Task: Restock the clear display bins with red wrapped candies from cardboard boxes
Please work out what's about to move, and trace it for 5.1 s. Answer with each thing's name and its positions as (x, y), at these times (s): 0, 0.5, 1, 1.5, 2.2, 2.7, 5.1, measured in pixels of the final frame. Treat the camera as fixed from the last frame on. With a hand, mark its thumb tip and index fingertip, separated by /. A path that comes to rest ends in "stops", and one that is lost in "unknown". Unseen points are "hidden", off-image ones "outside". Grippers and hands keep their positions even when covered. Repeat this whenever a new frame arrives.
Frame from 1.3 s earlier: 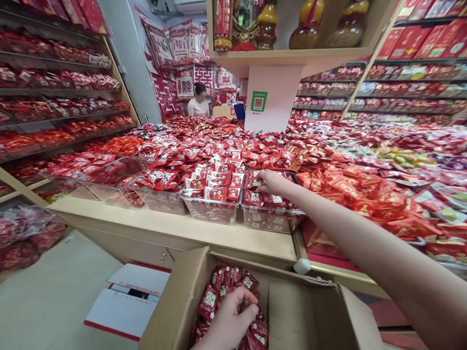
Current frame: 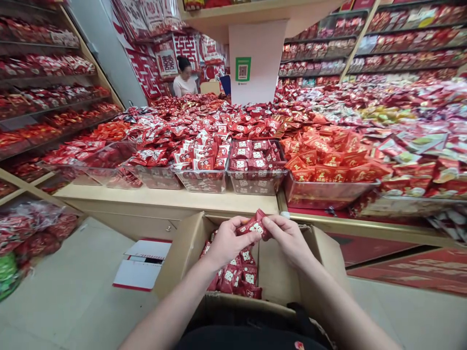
red wrapped candy: (255, 227) (266, 235) (263, 219) (249, 213) (261, 223) (261, 206) hidden
left hand: (261, 232)/(257, 224) (258, 230)/(258, 233) (260, 220)/(257, 214) (251, 209)/(250, 196) (262, 217)/(264, 209) (256, 196)/(250, 197) (233, 265)/(236, 255)
right hand: (265, 219)/(261, 228) (276, 221)/(274, 227) (277, 215)/(274, 216) (264, 221)/(261, 222) (271, 213)/(270, 224) (259, 211)/(264, 197) unknown

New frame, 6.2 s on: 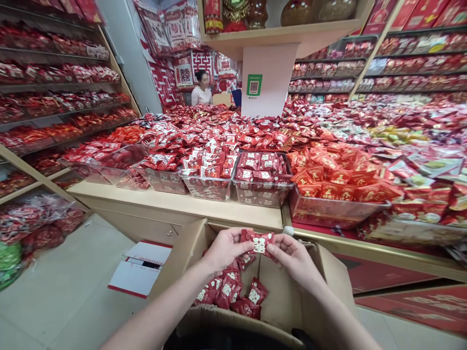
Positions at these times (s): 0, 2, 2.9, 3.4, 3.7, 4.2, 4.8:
red wrapped candy: (256, 293) (253, 296) (260, 242) (266, 252) (268, 180) (257, 165) (257, 167)
left hand: (258, 241)/(256, 229) (246, 202)/(254, 191) (258, 237)/(254, 232) (265, 262)/(273, 231) (260, 184)/(267, 174) (246, 173)/(247, 176) (245, 168)/(252, 168)
right hand: (269, 242)/(271, 245) (259, 304)/(252, 293) (271, 239)/(272, 243) (266, 256)/(259, 239) (278, 182)/(280, 175) (266, 168)/(270, 161) (267, 169)/(273, 168)

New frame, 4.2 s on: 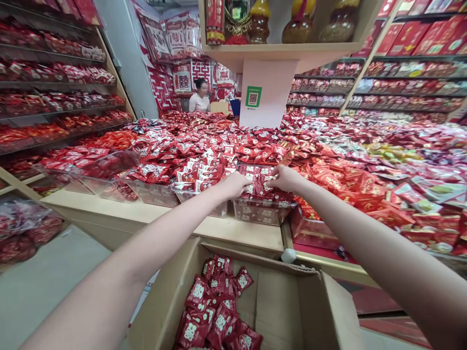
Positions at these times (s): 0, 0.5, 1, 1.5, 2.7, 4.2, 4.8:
red wrapped candy: hidden hidden hidden hidden hidden (258, 284) (267, 277)
left hand: (246, 189)/(247, 192) (246, 184)/(252, 183) (262, 187)/(254, 175) (277, 193)/(280, 185) (232, 326)/(242, 320) (259, 269)/(265, 267) (272, 282)/(268, 264)
right hand: (268, 185)/(272, 178) (269, 186)/(275, 185) (268, 188)/(276, 186) (284, 200)/(283, 201) unknown

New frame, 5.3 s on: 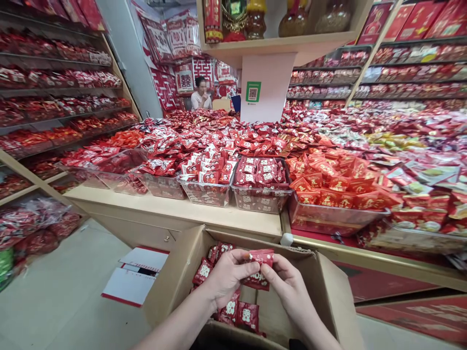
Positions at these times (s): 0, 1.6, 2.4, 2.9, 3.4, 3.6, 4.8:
red wrapped candy: (259, 266) (258, 151) (243, 158) (247, 158) (252, 154) (254, 157) hidden
left hand: (262, 267)/(261, 259) (229, 272)/(228, 270) (227, 280)/(228, 274) (229, 200)/(236, 199) (252, 159)/(252, 155) (252, 159)/(252, 157) (256, 159)/(255, 155)
right hand: (263, 267)/(258, 260) (262, 148)/(263, 148) (245, 163)/(242, 156) (249, 164)/(252, 154) (256, 153)/(256, 154) (258, 155)/(258, 157) (266, 163)/(263, 165)

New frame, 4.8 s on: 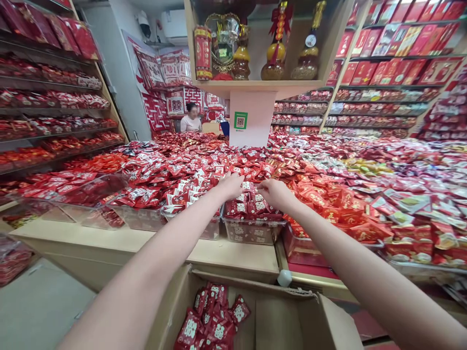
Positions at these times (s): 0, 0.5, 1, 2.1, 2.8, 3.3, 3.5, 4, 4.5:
red wrapped candy: (239, 310) (242, 311) (246, 312) (264, 317) (252, 320) (257, 197) (257, 178) (248, 184) (248, 184)
left hand: (250, 189)/(248, 184) outside/(240, 339) (246, 316)/(241, 292) (262, 329)/(253, 298) (263, 324)/(262, 307) (250, 199)/(249, 192) (249, 190)/(249, 183) (242, 188)/(243, 185) (239, 189)/(243, 182)
right hand: (261, 194)/(257, 196) (241, 321)/(230, 307) (249, 334)/(241, 304) (260, 338)/(260, 303) (263, 336)/(257, 309) (271, 205)/(271, 198) (268, 187)/(268, 178) (260, 191)/(258, 184) (260, 190)/(258, 187)

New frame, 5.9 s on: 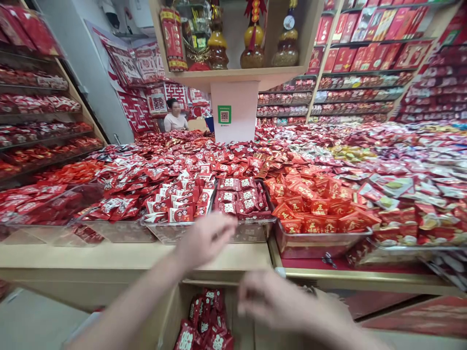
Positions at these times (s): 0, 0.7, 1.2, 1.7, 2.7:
red wrapped candy: hidden hidden outside (255, 331) (241, 343)
left hand: (231, 234)/(240, 230) outside outside/(240, 327) (259, 331)/(259, 311) (235, 325)/(246, 316)

